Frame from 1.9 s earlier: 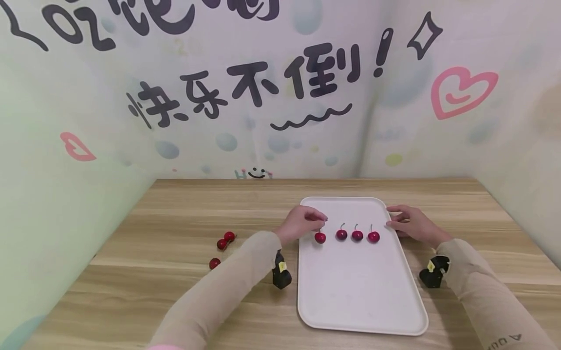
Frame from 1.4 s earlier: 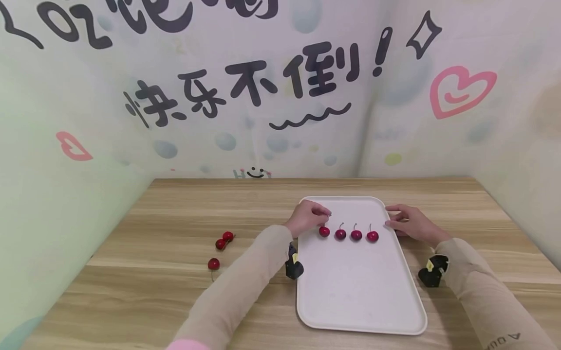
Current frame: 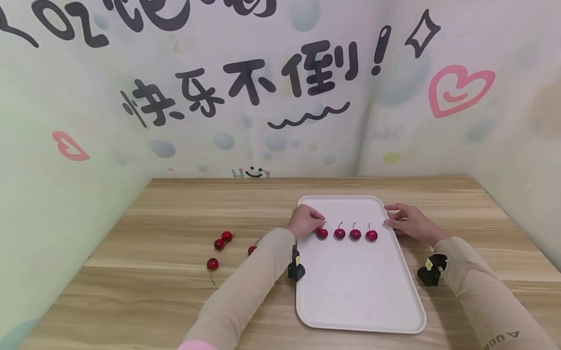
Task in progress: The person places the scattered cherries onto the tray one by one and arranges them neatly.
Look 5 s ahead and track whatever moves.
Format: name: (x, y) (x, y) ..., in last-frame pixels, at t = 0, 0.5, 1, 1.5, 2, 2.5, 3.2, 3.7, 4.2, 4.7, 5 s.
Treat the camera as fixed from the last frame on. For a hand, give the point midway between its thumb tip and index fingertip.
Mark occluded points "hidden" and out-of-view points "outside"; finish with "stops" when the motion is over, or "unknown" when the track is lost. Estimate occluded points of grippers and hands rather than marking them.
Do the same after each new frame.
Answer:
red cherry with stem: (226, 236) (226, 236) (226, 236) (226, 236) (226, 236) hidden hidden (231, 234) (232, 231) (237, 230) (240, 237)
left hand: (324, 222) (321, 217) (299, 207) (256, 212) (234, 228) (230, 236) (235, 233) (235, 227) (236, 225) (241, 222) (248, 225)

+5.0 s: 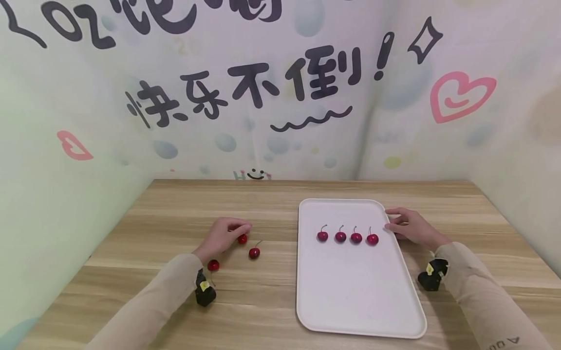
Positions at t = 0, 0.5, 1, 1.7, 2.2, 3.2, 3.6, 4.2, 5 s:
red cherry with stem: (242, 238) (244, 240) (250, 239) (297, 244) (351, 259) (380, 269) stops
left hand: (250, 227) (253, 232) (258, 228) (303, 230) (355, 247) (378, 255) (378, 257) (377, 256) (322, 234)

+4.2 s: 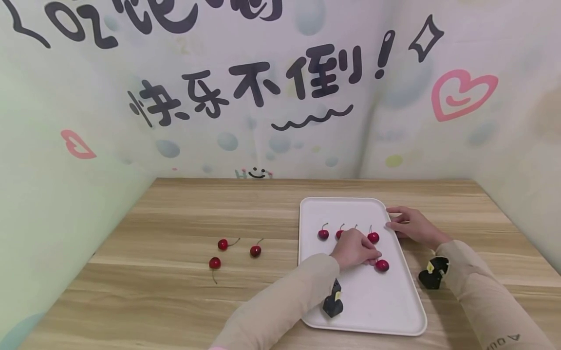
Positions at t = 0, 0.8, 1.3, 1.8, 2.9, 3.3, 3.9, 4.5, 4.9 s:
red cherry with stem: (255, 251) (255, 251) (255, 251) (255, 251) (257, 252) (266, 254) (292, 261) (342, 267) (359, 267)
left hand: (378, 254) (323, 232) (270, 226) (262, 240) (265, 239) (272, 239) (300, 247) (347, 252) (364, 253)

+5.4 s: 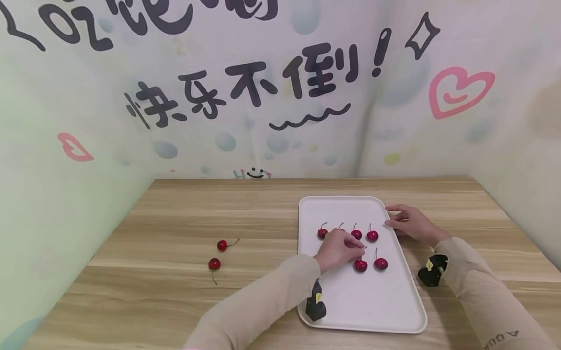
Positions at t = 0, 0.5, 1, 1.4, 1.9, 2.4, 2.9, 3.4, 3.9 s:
left hand: (364, 250) (363, 252) (363, 252) (363, 251) (357, 251) (324, 254) (284, 243) (249, 229) (238, 237)

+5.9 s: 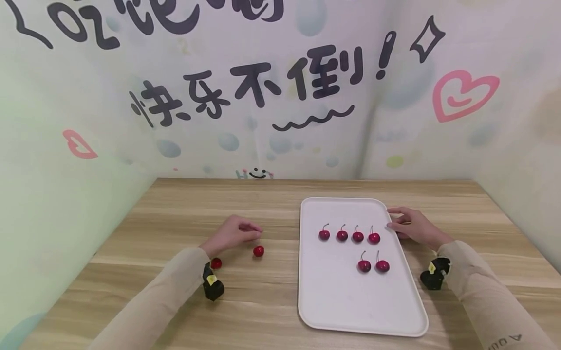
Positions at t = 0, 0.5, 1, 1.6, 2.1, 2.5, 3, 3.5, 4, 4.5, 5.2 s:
red cherry with stem: (259, 251) (284, 253) (314, 259) (339, 266) (345, 266) stops
left hand: (260, 234) (288, 234) (319, 242) (345, 248) (349, 249) (348, 250) (347, 250) (345, 250) (323, 245) (273, 242) (238, 247)

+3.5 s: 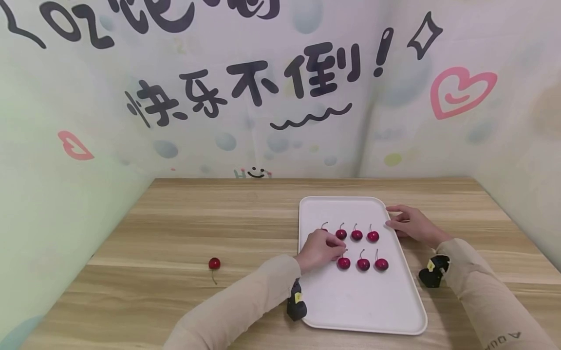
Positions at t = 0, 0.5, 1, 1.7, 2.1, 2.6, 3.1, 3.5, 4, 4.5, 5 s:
red cherry with stem: (214, 263) (214, 263) (214, 263) (214, 263) (214, 263) (214, 263) (214, 263) (216, 258) (217, 249) (218, 242) (219, 254)
left hand: (344, 249) (322, 244) (272, 242) (236, 247) (227, 258) (221, 266) (222, 267) (222, 263) (225, 253) (227, 247) (229, 243)

